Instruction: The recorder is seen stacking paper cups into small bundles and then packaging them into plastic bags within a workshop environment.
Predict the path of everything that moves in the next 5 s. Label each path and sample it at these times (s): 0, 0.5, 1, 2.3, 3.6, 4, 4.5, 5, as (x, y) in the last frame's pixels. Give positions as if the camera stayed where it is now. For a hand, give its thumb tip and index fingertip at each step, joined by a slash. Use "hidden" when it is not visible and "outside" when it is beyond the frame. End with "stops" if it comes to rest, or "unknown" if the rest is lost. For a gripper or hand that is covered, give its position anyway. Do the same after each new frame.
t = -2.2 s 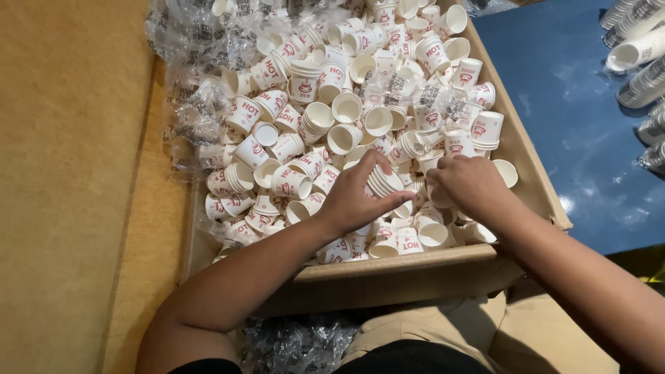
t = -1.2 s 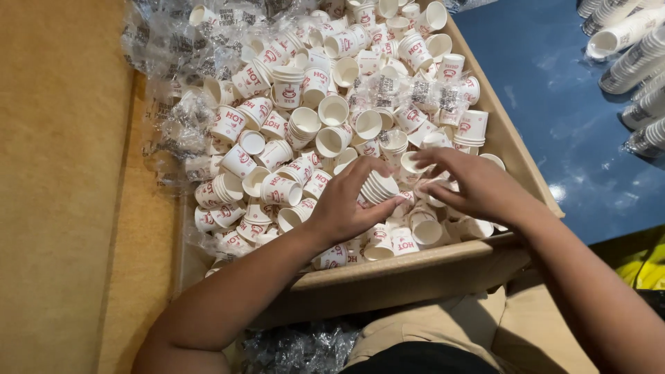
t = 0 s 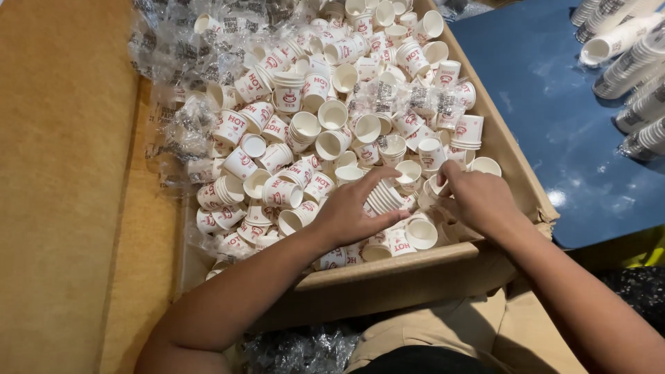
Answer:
tall stack of paper cups: (380, 199) (392, 206) (382, 190) (374, 181) (388, 194) (389, 193) (396, 203) (390, 206)
white paper cup with red print: (436, 187) (423, 196) hidden hidden hidden hidden hidden hidden
left hand: (404, 217)/(396, 174) (406, 233)/(409, 191) (404, 207)/(395, 143) (397, 196)/(391, 157) (409, 216)/(407, 168) (409, 212)/(406, 157) (413, 225)/(417, 176) (403, 228)/(404, 181)
right hand: (441, 202)/(443, 182) (416, 205)/(421, 168) (441, 174)/(446, 165) (402, 200)/(396, 161) (463, 179)/(470, 154) (465, 169)/(496, 134) (477, 190)/(473, 152) (415, 210)/(407, 170)

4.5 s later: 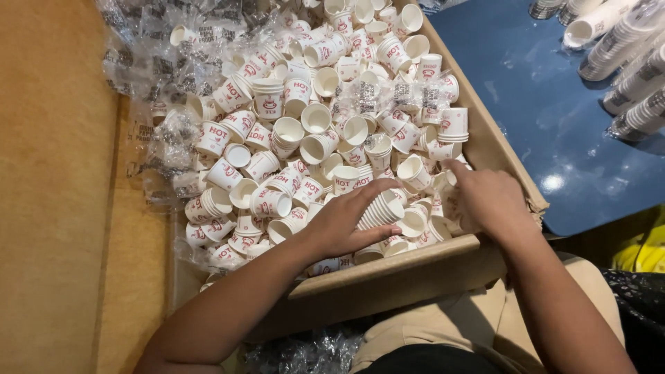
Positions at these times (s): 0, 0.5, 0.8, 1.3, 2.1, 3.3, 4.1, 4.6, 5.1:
tall stack of paper cups: (378, 212) (373, 215) (370, 204) (375, 211) (368, 204) (372, 209) (369, 201) (367, 198) (352, 184)
white paper cup with red print: hidden (425, 152) (428, 160) (394, 193) hidden hidden hidden hidden hidden
white paper cup with red print: hidden hidden hidden hidden hidden hidden hidden (415, 170) (398, 179)
left hand: (396, 233)/(397, 184) (388, 236)/(386, 189) (392, 223)/(385, 178) (395, 240)/(394, 167) (390, 224)/(383, 171) (391, 229)/(386, 177) (388, 216)/(380, 168) (386, 212)/(378, 166) (373, 195)/(352, 146)
right hand: (459, 193)/(452, 156) (396, 219)/(385, 179) (428, 178)/(414, 151) (397, 208)/(388, 198) (428, 187)/(420, 160) (388, 190)/(373, 163) (388, 204)/(386, 186) (407, 198)/(415, 170) (412, 192)/(405, 162)

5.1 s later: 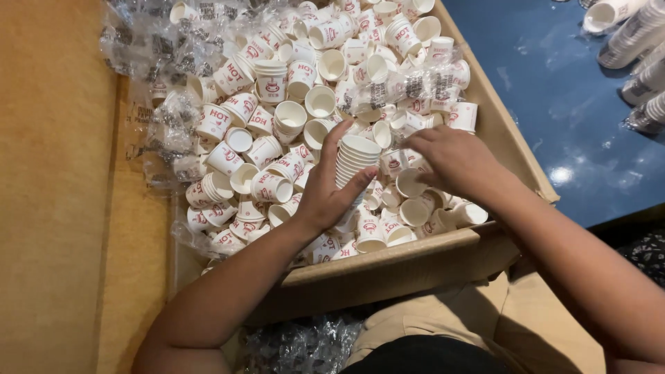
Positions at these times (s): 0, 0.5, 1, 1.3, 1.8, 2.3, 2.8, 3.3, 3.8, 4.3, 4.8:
tall stack of paper cups: (353, 166) (360, 173) (368, 175) (375, 188) (353, 166) (368, 185) (369, 174) (369, 196) (372, 180) stops
white paper cup with red print: hidden hidden (414, 185) (404, 171) hidden hidden hidden hidden hidden hidden hidden
left hand: (375, 177)/(354, 126) (383, 188)/(368, 133) (385, 189)/(374, 138) (394, 207)/(385, 139) (373, 175)/(358, 132) (385, 201)/(379, 140) (384, 193)/(374, 142) (388, 206)/(379, 141) (385, 194)/(380, 139) (385, 192)/(379, 139) (383, 203)/(381, 142)
right hand: (414, 176)/(408, 144) (420, 200)/(406, 172) (419, 178)/(413, 171) (415, 159)/(398, 149) (412, 192)/(397, 174) (404, 162)/(392, 145) (391, 169)/(386, 156) (388, 165)/(384, 151) (414, 165)/(408, 151) (417, 166)/(420, 159) (413, 165)/(408, 160)

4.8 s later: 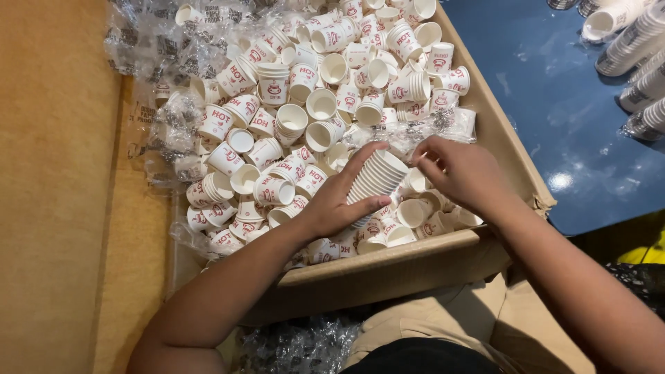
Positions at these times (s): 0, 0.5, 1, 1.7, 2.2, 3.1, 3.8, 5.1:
tall stack of paper cups: (374, 182) (368, 179) (365, 174) (366, 176) (383, 206) (586, 139) (662, 133) (599, 134)
clear printed plastic sleeve: (414, 130) (412, 110) (403, 116) (420, 115) (420, 115) (435, 101) (650, 291) (629, 109)
left hand: (387, 208)/(386, 147) (383, 198)/(376, 139) (385, 195)/(374, 133) (386, 197)/(376, 140) (392, 230)/(393, 162) (445, 128)/(449, 78) (628, 188)/(662, 155) (583, 127)/(573, 138)
right hand: (418, 171)/(413, 166) (424, 149)/(436, 131) (429, 124)/(445, 110) (430, 165)/(423, 142) (396, 207)/(390, 171) (540, 158)/(582, 142) (632, 204)/(623, 198) (620, 141)/(621, 134)

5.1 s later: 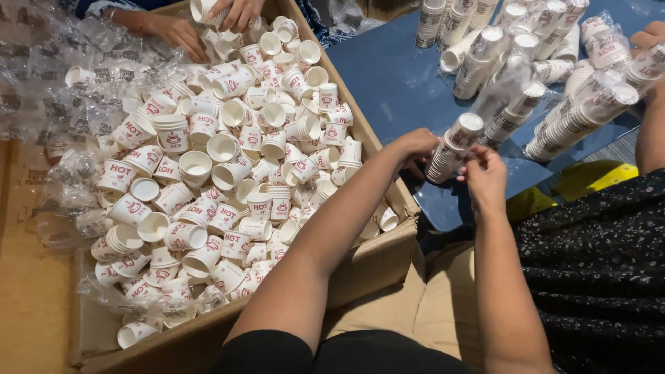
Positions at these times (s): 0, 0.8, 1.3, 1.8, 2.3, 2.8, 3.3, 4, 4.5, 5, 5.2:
tall stack of paper cups: (453, 149) (470, 150) (435, 194) (441, 231) (436, 249) (463, 252) (505, 210) (440, 139) hidden hidden hidden
clear printed plastic sleeve: (473, 125) (473, 152) (428, 199) (442, 231) (447, 235) (471, 252) (512, 205) (444, 137) hidden hidden hidden
crumpled clear plastic sleeve: (140, 301) (140, 301) (140, 301) (140, 301) (140, 301) (140, 301) (140, 301) (140, 301) (104, 313) (152, 218) (203, 185)
left hand: (444, 144)/(440, 153) (448, 119)/(449, 125) (460, 125)/(457, 132) (464, 169)/(460, 166) (471, 218)/(465, 186) (420, 197)/(420, 210) (435, 227)/(461, 224) outside outside outside outside
right hand: (468, 153)/(469, 147) (477, 152)/(473, 145) (499, 169)/(496, 169) (507, 176)/(508, 171) (493, 192)/(508, 183) (458, 229)/(446, 205) (460, 230)/(486, 204) (438, 162)/(450, 158) (118, 326)/(71, 330) (170, 257)/(140, 228) (192, 214)/(173, 177)

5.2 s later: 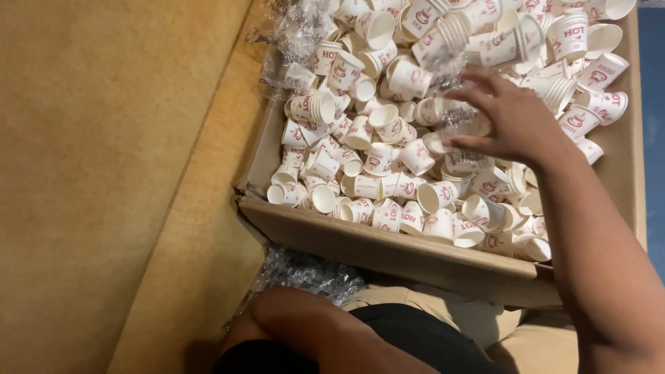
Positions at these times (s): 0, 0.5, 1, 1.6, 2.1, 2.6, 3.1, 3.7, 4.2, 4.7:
crumpled clear plastic sleeve: (457, 119) (455, 127) (439, 128) (567, 104) stops
short stack of paper cups: hidden hidden hidden (399, 108) (403, 104) (396, 81) (395, 79) (412, 123) (399, 93) (405, 102)
left hand: (336, 297)/(354, 289) (456, 358)/(489, 341) outside (409, 106)/(412, 100) (418, 110)/(425, 85) (417, 100)/(409, 43) (415, 100)/(414, 40) (442, 153)/(450, 87) (430, 118)/(415, 73) (433, 122)/(422, 83)
right hand: (447, 149)/(451, 98) (442, 182)/(445, 121) (441, 157)/(462, 121) (479, 62)/(525, 6) (470, 86)/(516, 40) (428, 128)/(436, 79) (431, 139)/(448, 92) (420, 137)/(411, 88) (420, 160)/(439, 112) (432, 129)/(453, 81)

